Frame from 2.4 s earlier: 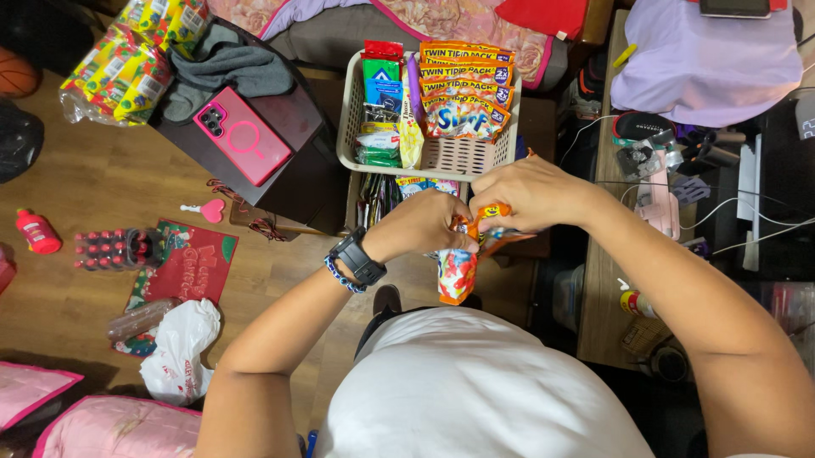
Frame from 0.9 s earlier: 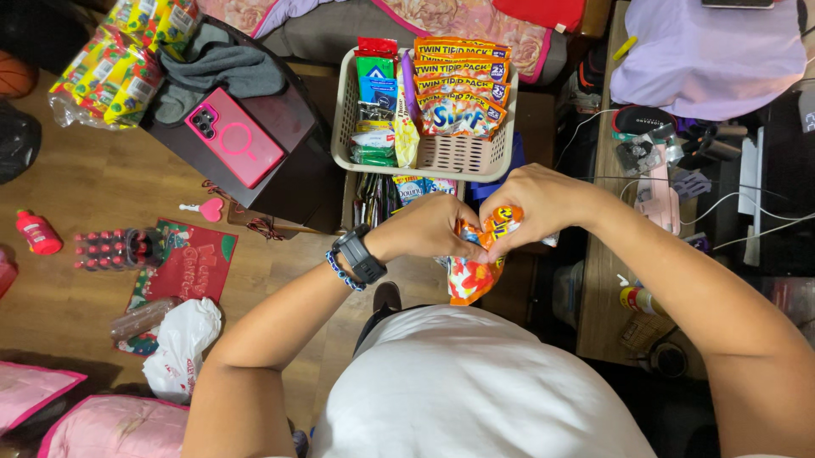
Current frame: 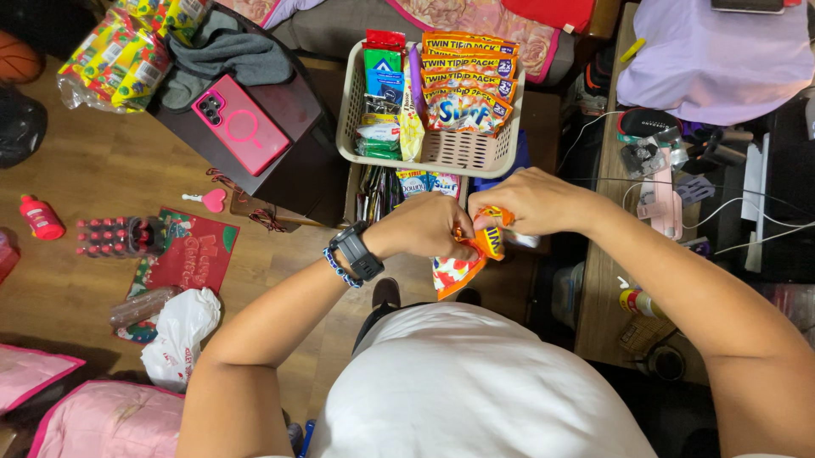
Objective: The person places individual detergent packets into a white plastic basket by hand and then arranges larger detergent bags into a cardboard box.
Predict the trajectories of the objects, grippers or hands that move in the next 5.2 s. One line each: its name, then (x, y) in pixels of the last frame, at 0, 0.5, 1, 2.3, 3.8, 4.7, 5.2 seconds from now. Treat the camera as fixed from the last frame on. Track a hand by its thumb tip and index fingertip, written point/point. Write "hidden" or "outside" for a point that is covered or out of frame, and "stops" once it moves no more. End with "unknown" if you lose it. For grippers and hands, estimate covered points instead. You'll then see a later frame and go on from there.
strip of orange Surf detergent packets: (455, 270) (459, 275) (461, 281) (344, 214) (298, 143) (310, 162) (320, 179)
orange Surf detergent packet: (493, 230) (503, 242) (524, 253) (449, 336) (282, 124) (421, 119) (441, 123)
left hand: (474, 264)/(468, 246) (481, 262)/(474, 255) (486, 275)/(482, 257) (232, 178)/(246, 132) (322, 157)/(325, 156) (331, 175)/(330, 164) (330, 190)/(331, 179)
right hand: (478, 232)/(479, 222) (495, 261)/(491, 241) (501, 264)/(497, 245) (410, 249)/(403, 240) (416, 153)/(417, 137) (463, 140)/(462, 137) (461, 125)/(458, 121)

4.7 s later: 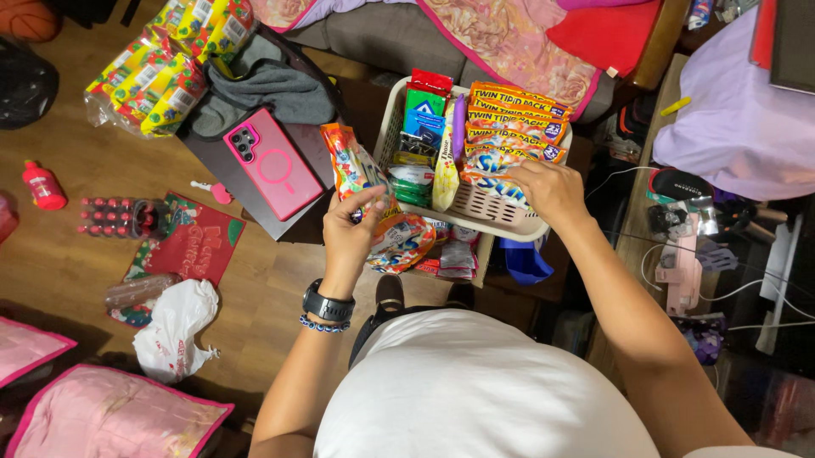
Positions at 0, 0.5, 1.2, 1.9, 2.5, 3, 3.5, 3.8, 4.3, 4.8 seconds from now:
strip of orange Surf detergent packets: (363, 184) (369, 201) (409, 212) (439, 192) (464, 207) (412, 264) (408, 264) (406, 274) (409, 274) (416, 267)
orange Surf detergent packet: (503, 174) (506, 167) (483, 169) stops
orange Surf detergent packet: hidden hidden hidden hidden hidden hidden (432, 240) (428, 254) (430, 254) (442, 227)
left hand: (382, 200)/(382, 189) (377, 214)/(379, 203) (413, 242)/(421, 228) (406, 221)/(393, 168) (383, 205)/(393, 215) (413, 216)/(409, 220) (407, 212)/(400, 213) (411, 214)/(410, 220) (418, 210)/(418, 223) (420, 229)/(415, 236)
right hand: (513, 177)/(513, 175) (506, 157)/(504, 152) (453, 252)/(433, 215) (488, 224)/(445, 196) (527, 213)/(490, 189) (439, 203)/(421, 168) (420, 217)/(422, 208) (420, 219)/(430, 220) (422, 220)/(435, 223) (436, 238)/(433, 210)

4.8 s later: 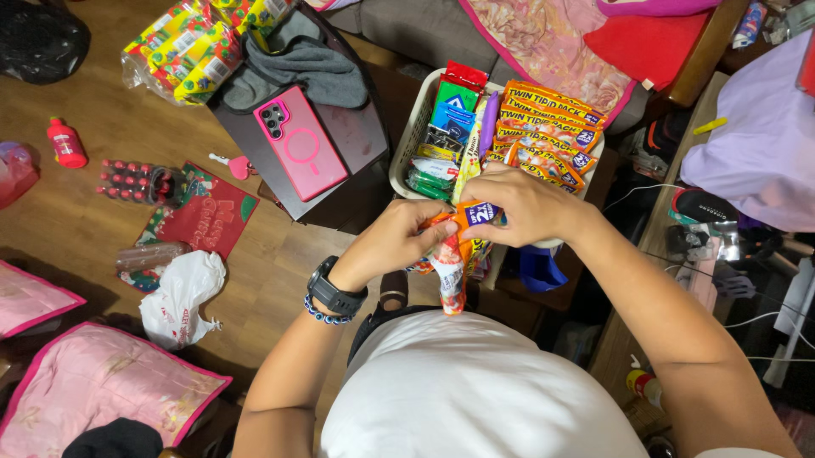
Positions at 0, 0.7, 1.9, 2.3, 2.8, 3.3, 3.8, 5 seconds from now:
strip of orange Surf detergent packets: (447, 265) (456, 270) (462, 272) (461, 272) (458, 275) (458, 274) (468, 273) (474, 284)
orange Surf detergent packet: (478, 226) (488, 233) (484, 243) (488, 241) (483, 240) (486, 244) (493, 240) (512, 258)
left hand: (455, 226)/(448, 233) (468, 249)/(460, 236) (462, 255)/(462, 240) (464, 245)/(465, 236) (471, 261)/(462, 245) (473, 253)/(464, 244) (477, 248)/(471, 245) (487, 266)/(484, 263)
right hand: (470, 237)/(470, 208) (479, 257)/(479, 235) (481, 251)/(479, 235) (473, 252)/(487, 239) (482, 260)/(480, 240) (476, 255)/(486, 247) (486, 250)/(500, 241) (515, 265)/(507, 261)

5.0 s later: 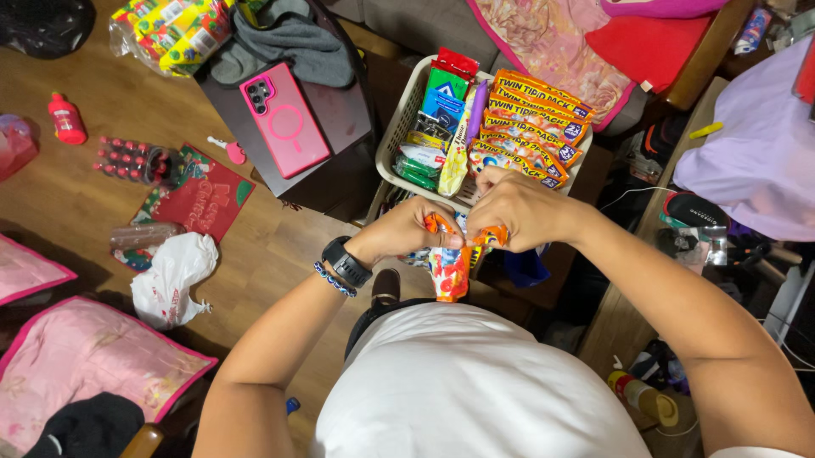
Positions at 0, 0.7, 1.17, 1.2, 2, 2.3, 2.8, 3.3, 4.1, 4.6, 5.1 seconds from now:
strip of orange Surf detergent packets: (447, 265) (426, 258) (421, 258) (421, 258) (418, 254) (413, 248) (396, 245) (401, 256) (403, 253) (402, 262) (401, 264)
orange Surf detergent packet: (486, 240) (432, 228) (423, 229) (423, 228) (431, 226) (441, 227) (469, 225) (459, 218) (497, 171) (502, 171) (498, 164)
left hand: (462, 247)/(459, 245) (437, 262)/(439, 234) (433, 253)/(430, 241) (432, 251)/(429, 241) (435, 261)/(431, 240) (433, 243)/(429, 237) (423, 246)/(415, 237) (437, 231)/(434, 223) (433, 215)/(427, 192) (430, 226)/(427, 217) (432, 225)/(430, 216)
right hand: (488, 247)/(479, 242) (451, 237)/(449, 229) (442, 250)/(444, 240) (442, 250)/(446, 241) (444, 250)/(450, 246) (454, 252)/(453, 244) (476, 242)/(478, 232) (493, 226)/(499, 195) (524, 192)/(514, 183) (504, 177)/(508, 175) (442, 251)/(448, 200)

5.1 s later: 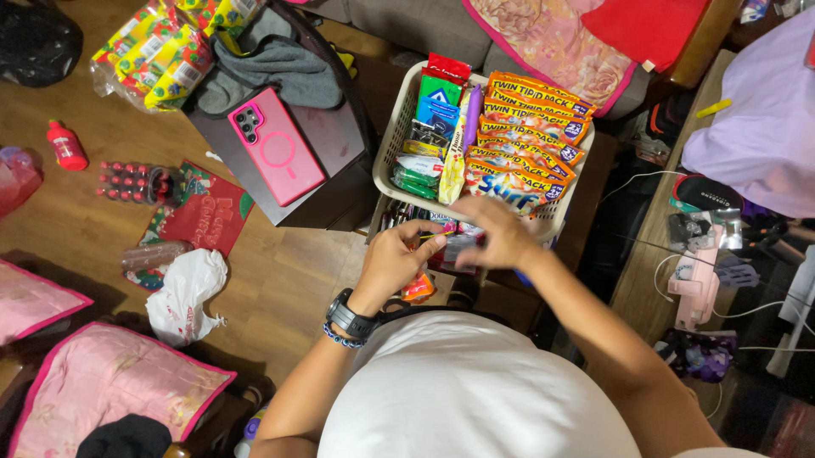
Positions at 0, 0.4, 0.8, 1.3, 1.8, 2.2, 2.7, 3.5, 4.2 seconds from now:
strip of orange Surf detergent packets: (416, 282) (423, 250) (440, 223) (485, 207) (445, 248) (446, 272) (459, 270) (476, 282) (480, 283)
left hand: (443, 241)/(440, 231) (450, 206)/(448, 196) (424, 163)/(423, 136) (419, 213)/(425, 218) (441, 213)/(452, 207) (460, 235)/(461, 231) (455, 222)/(447, 229) (480, 254)/(473, 251) (485, 235)/(480, 241)
right hand: (455, 263)/(456, 211) (416, 296)/(423, 225) (452, 257)/(439, 222) (518, 250)/(492, 195) (570, 234)/(574, 196) (471, 235)/(471, 213) (472, 226)/(476, 224) (490, 258)/(507, 234) (500, 251)/(501, 245)

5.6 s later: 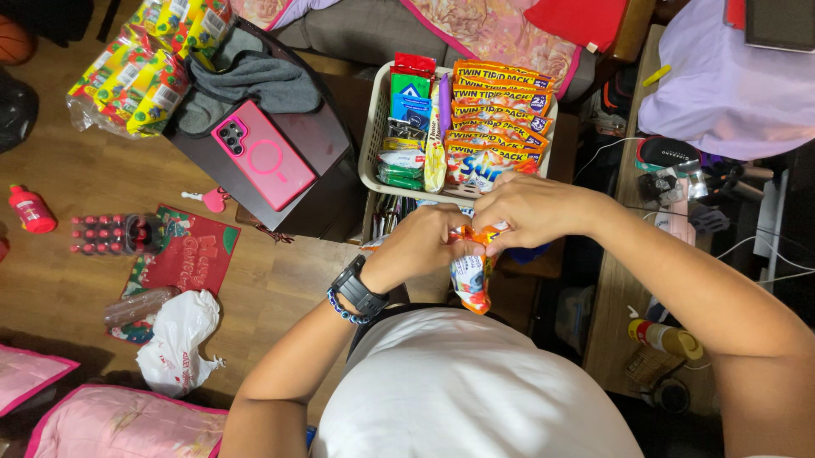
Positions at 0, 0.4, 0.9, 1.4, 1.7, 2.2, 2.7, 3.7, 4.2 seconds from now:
strip of orange Surf detergent packets: (474, 265) (489, 264) (497, 270) (476, 266) (480, 264) (474, 264) (462, 257) (464, 262) (461, 272)
left hand: (485, 254)/(478, 237) (473, 241)/(473, 237) (491, 272)/(487, 244) (478, 249)/(474, 241) (479, 248)/(478, 239) (478, 265)/(470, 249) (469, 242)/(464, 242) (475, 255)/(472, 248) (464, 277)/(461, 266)
right hand: (492, 261)/(490, 242) (486, 242)/(493, 232) (500, 269)/(496, 237) (500, 241)/(501, 235) (489, 245)/(493, 235) (485, 253)/(484, 241) (483, 245)/(475, 236) (487, 256)/(484, 248) (486, 263)/(483, 251)

